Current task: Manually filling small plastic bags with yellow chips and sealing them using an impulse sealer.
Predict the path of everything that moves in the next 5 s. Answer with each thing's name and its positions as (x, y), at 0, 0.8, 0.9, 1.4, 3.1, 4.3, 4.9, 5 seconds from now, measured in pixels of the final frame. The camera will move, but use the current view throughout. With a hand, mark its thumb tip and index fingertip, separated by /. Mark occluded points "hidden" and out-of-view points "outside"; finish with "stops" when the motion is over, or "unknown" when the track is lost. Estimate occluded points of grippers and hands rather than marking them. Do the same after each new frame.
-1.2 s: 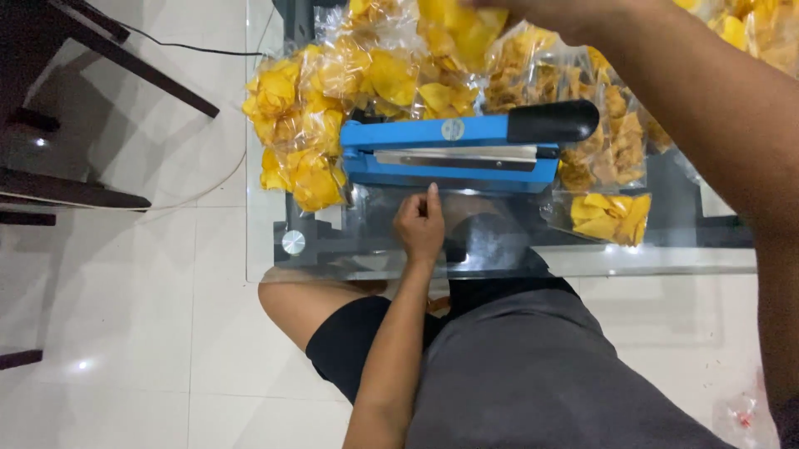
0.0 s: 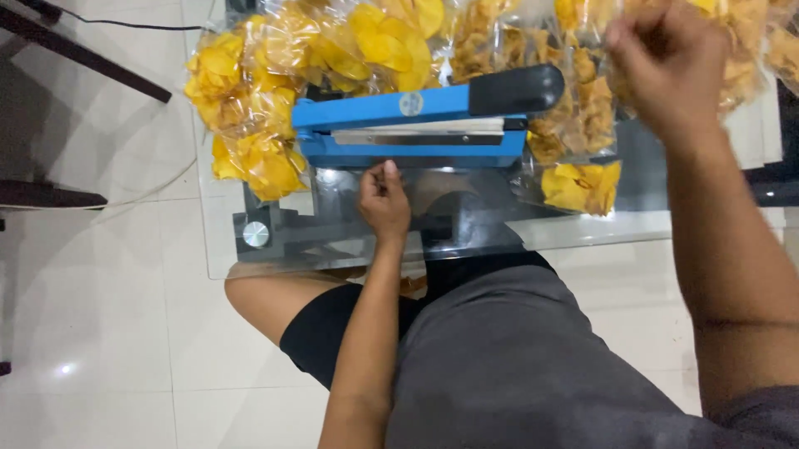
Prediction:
small clear bag of yellow chips: hidden hidden hidden hidden (518, 20) (469, 153) (472, 162) (455, 165)
left hand: (389, 168)/(392, 170) (409, 177)/(353, 161) (411, 176)/(353, 160) (426, 176)/(356, 158) (466, 159)/(439, 134) (456, 193)/(446, 153) (474, 199)/(452, 139) (476, 199)/(452, 138)
right hand: (606, 58)/(613, 64) outside outside (556, 19)/outside (534, 34)/(488, 26) (517, 136)/(494, 121) (507, 146)/(496, 136) (502, 153)/(491, 140)

